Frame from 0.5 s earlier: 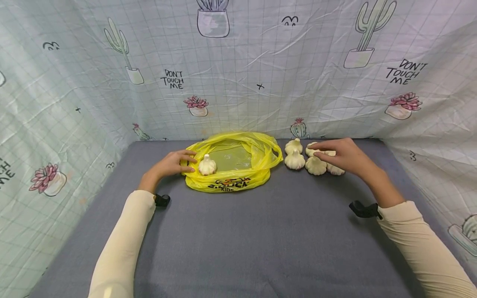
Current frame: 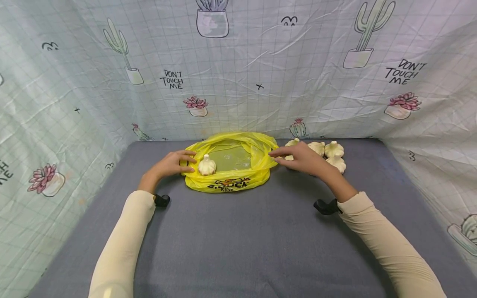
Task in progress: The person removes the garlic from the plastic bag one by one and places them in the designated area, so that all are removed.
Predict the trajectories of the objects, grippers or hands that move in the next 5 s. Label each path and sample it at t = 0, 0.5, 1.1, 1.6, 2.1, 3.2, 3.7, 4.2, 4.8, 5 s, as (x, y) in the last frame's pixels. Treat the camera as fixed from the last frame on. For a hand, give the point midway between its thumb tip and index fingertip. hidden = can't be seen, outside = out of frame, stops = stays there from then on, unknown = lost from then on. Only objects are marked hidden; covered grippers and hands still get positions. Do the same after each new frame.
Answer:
white garlic bulb: (207, 166) (207, 166) (207, 166) (207, 166) (208, 166) (224, 159) (231, 158) (240, 157) (247, 158) (248, 158)
right hand: (272, 158) (241, 157) (217, 155) (205, 160) (205, 160) (222, 154) (229, 152) (239, 152) (247, 152) (247, 152)

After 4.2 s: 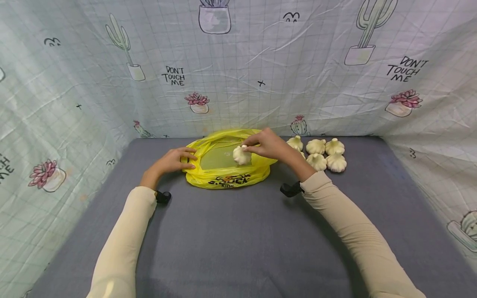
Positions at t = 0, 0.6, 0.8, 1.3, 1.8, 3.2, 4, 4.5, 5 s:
white garlic bulb: (241, 155) (249, 156) (249, 155) (253, 157) (257, 158) (271, 161) (287, 165) (305, 171) hidden
right hand: (241, 149) (248, 149) (249, 150) (253, 151) (259, 152) (273, 156) (290, 160) (308, 166) unknown

